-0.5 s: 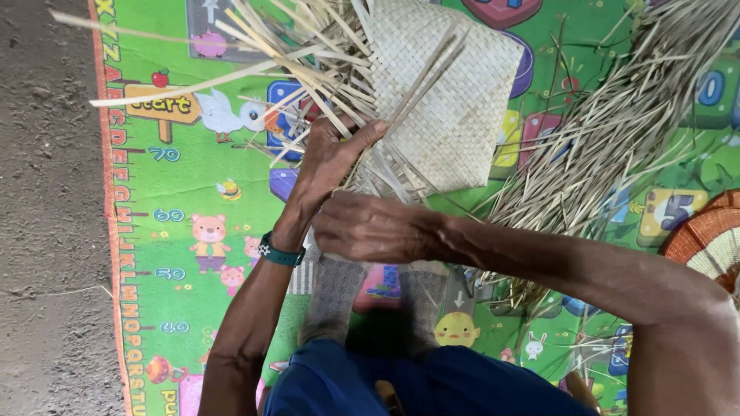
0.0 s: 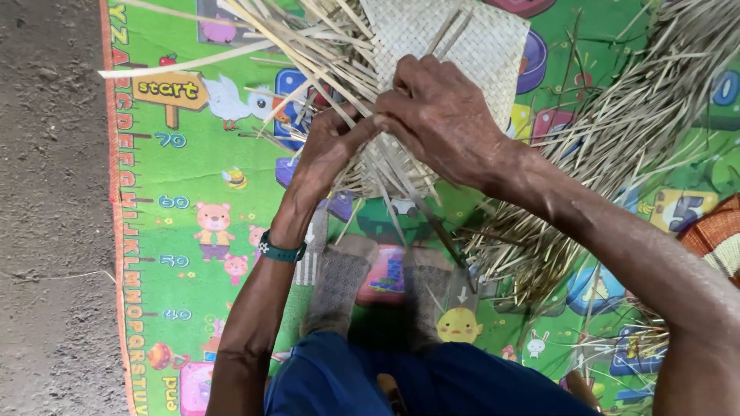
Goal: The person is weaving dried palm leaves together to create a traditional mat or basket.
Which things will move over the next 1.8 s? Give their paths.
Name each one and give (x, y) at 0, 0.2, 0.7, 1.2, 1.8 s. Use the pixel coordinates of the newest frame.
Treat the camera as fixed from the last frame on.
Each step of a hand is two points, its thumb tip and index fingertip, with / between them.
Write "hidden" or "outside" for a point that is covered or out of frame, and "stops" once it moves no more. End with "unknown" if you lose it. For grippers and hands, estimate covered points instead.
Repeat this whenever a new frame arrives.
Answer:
left hand: (385, 123)/(382, 133) (359, 140)/(352, 127) (360, 164)/(360, 138) (369, 156)/(364, 152) (368, 151)/(365, 153)
right hand: (381, 117)/(386, 113) (385, 108)/(391, 104) (386, 103)/(391, 104) (373, 120)/(376, 116) (377, 152)/(357, 163)

